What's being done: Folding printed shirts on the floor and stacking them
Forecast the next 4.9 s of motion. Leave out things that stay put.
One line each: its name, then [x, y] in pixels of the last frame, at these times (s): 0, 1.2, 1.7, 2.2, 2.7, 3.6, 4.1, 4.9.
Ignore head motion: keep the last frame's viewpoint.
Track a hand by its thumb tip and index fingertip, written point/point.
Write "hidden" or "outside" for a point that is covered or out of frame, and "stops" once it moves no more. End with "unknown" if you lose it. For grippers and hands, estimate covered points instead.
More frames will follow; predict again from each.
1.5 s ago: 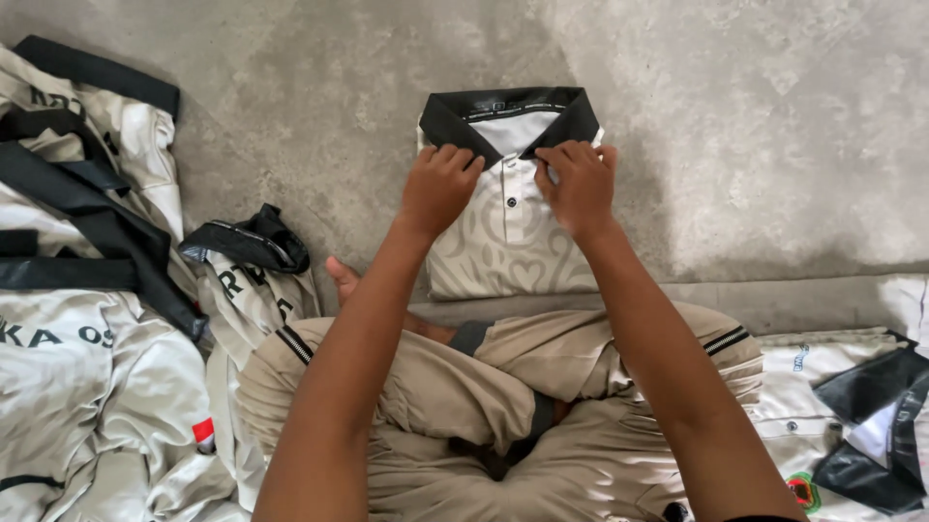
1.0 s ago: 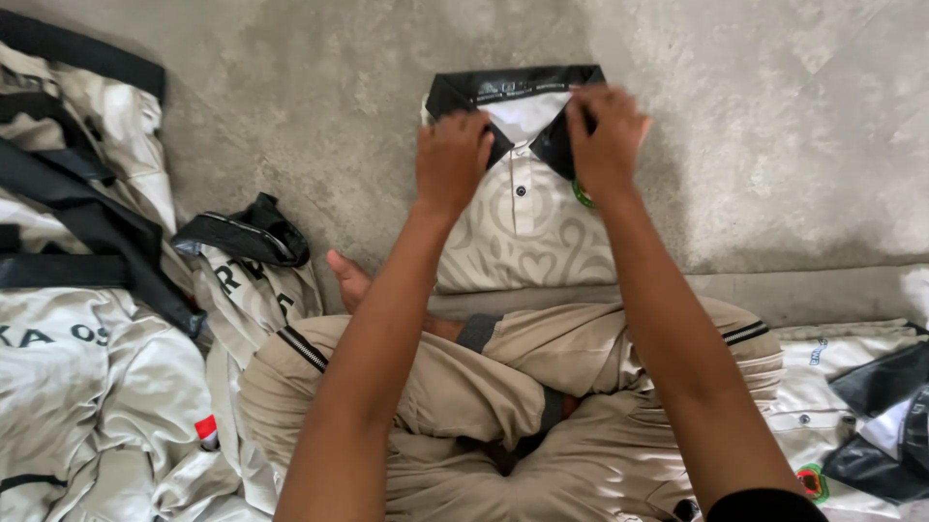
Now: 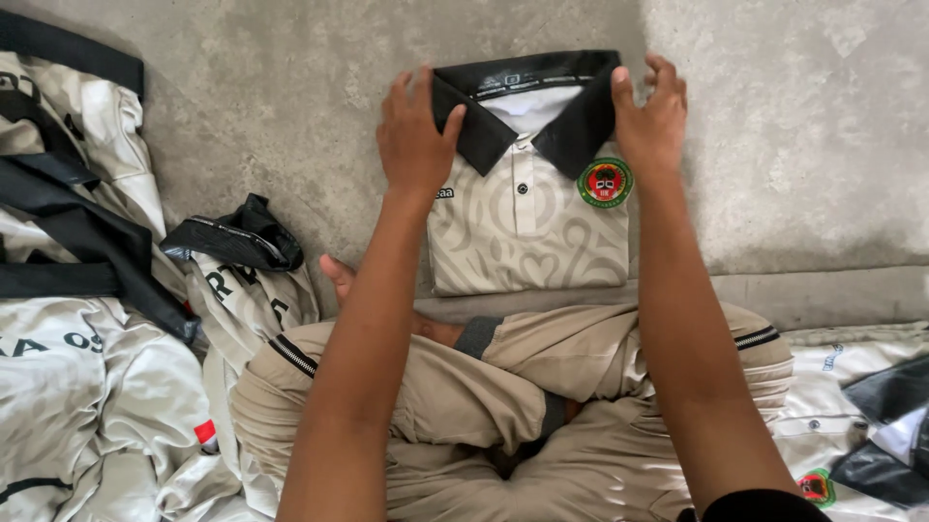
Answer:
left hand: [458, 106]/[428, 68] [487, 67]/[475, 44] [497, 94]/[493, 54] [457, 148]/[409, 126] [489, 92]/[492, 74] [448, 76]/[447, 62] [436, 89]/[422, 61] [451, 125]/[431, 117]
right hand: [620, 69]/[647, 58] [559, 69]/[564, 47] [543, 67]/[571, 39] [596, 133]/[633, 110] [596, 77]/[630, 62] [591, 87]/[587, 69] [584, 117]/[595, 80] [582, 119]/[595, 112]

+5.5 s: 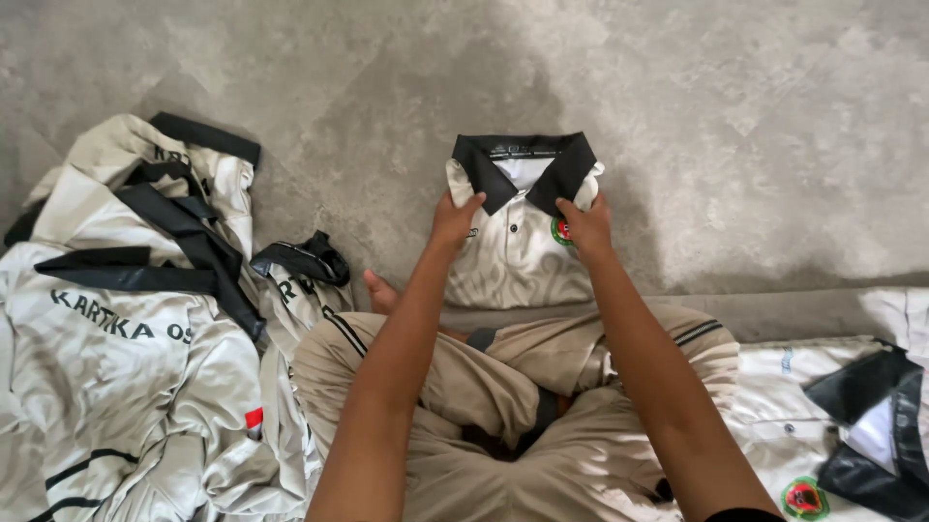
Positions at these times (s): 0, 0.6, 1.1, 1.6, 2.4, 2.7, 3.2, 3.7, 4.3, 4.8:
folded white polo shirt with black collar and round badge: [517, 225] outside [904, 491] [826, 459] [837, 457] [862, 469] [849, 455] [828, 444] [841, 451] [838, 462]
left hand: [487, 194]/[466, 186] outside [925, 422]/[898, 366] [755, 368]/[739, 348] [812, 426]/[845, 419] [816, 439]/[859, 434] [818, 499]/[862, 489] [815, 495]/[856, 488] [804, 493]/[847, 486] [822, 450]/[871, 417]
right hand: [557, 199]/[579, 192] outside [888, 521]/[882, 518] [760, 508]/[769, 512] [861, 402]/[869, 403] [899, 446]/[900, 444] [917, 486]/outside [905, 496]/[928, 504] outside [863, 470]/[913, 484]

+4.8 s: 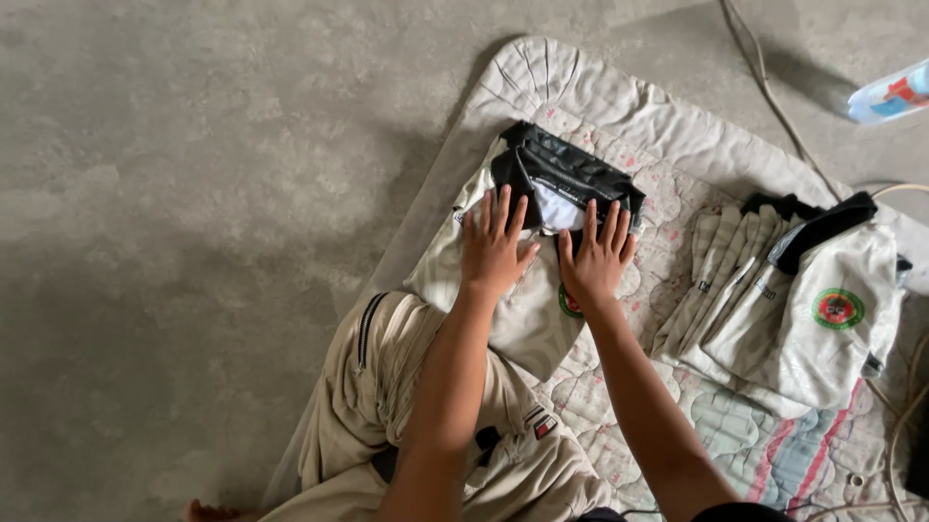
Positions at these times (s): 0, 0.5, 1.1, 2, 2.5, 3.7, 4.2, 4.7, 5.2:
folded white polo shirt with black collar and round badge: [534, 255] [520, 216] stops
white long-sleeved shirt with KARTIKA 05 and mother-and-child print: hidden outside outside outside outside outside outside [125, 428] [273, 221]
left hand: [536, 247]/[525, 198] [259, 248]/[212, 215] outside outside outside outside outside outside/[31, 421] [209, 367]/[186, 354]
right hand: [564, 230]/[594, 201] [360, 207]/[363, 159] outside outside outside outside outside [107, 286]/[142, 275] [236, 441]/[258, 413]

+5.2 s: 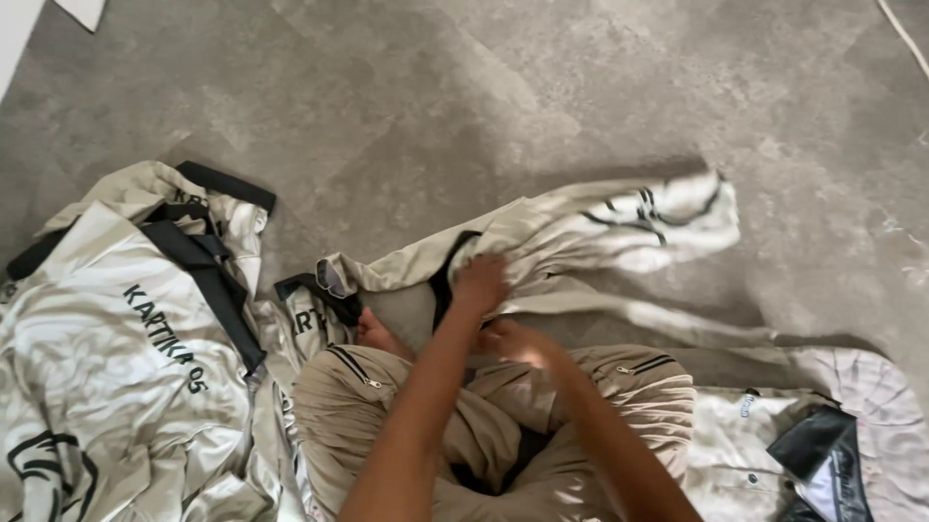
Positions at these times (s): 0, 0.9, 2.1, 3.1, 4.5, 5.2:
white long-sleeved shirt with KARTIKA 05 and mother-and-child print: [573, 246] [552, 298] [565, 268] [539, 293] [506, 304] [517, 288]
left hand: [509, 285]/[501, 262] [494, 329]/[484, 330] [508, 297]/[502, 270] [501, 323]/[462, 293] [397, 248]/[400, 247] [354, 244]/[357, 246]
right hand: [466, 335]/[476, 333] [530, 287]/[537, 276] [489, 169]/[488, 159] [595, 289]/[617, 269] [561, 326]/[574, 319] [711, 265]/[701, 271]

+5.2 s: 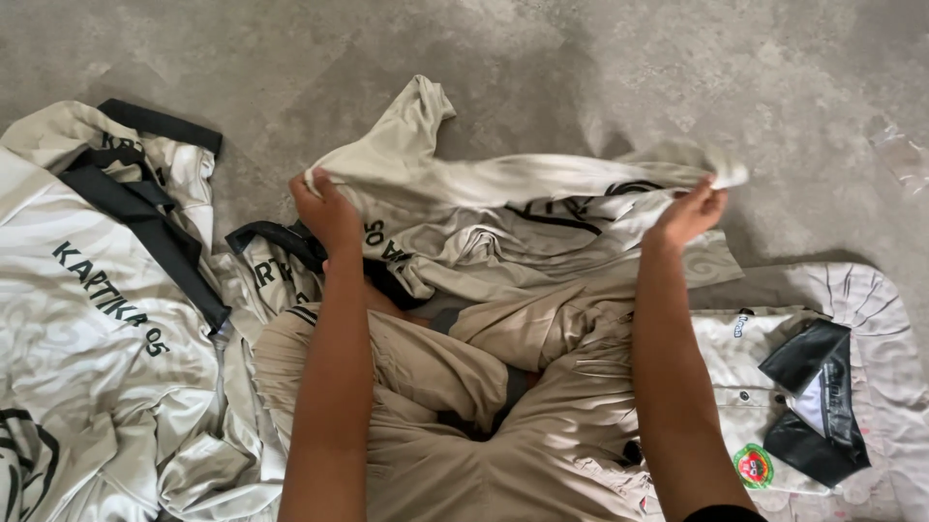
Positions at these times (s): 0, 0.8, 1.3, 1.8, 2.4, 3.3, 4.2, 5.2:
white long-sleeved shirt with KARTIKA 05 and mother-and-child print: [501, 215] [498, 222] [503, 210] [491, 212] [509, 200] [516, 98] [507, 121] [503, 120]
left hand: [312, 173]/[316, 176] [372, 188]/[351, 170] [308, 160]/[301, 157] [295, 166]/[286, 166] [289, 160]/[285, 153] outside [451, 226]/[441, 198] [449, 224]/[421, 215]
right hand: [711, 176]/[699, 184] [617, 175]/[626, 181] [704, 174]/[715, 187] [648, 167]/[656, 173] [748, 177]/[736, 183] [666, 9]/outside [552, 219]/[547, 201] [644, 197]/[645, 199]

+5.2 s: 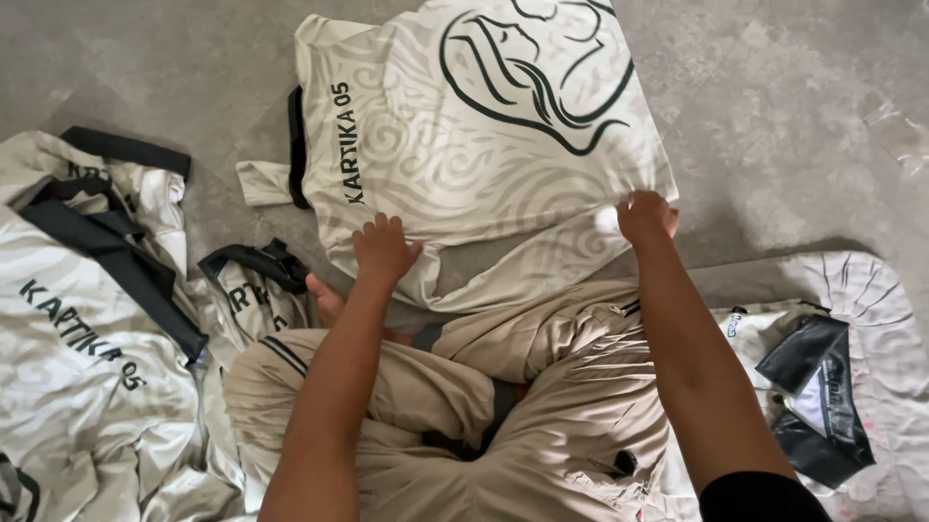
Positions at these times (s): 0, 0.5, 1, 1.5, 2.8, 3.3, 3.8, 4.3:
white long-sleeved shirt with KARTIKA 05 and mother-and-child print: [472, 130] [476, 177] [471, 179] [459, 164] [437, 164] [439, 171] [422, 149] [431, 142]
left hand: [423, 241]/[394, 233] [425, 287]/[394, 268] [424, 250]/[397, 230] [443, 233]/[417, 201] [444, 228]/[419, 198] stops
right hand: [625, 200]/[627, 200] [555, 253]/[549, 238] [549, 245]/[559, 246] [510, 200]/[519, 199] [370, 127]/[356, 122] [362, 149]/[360, 151] [364, 147]/[375, 140] [478, 43]/[476, 19]

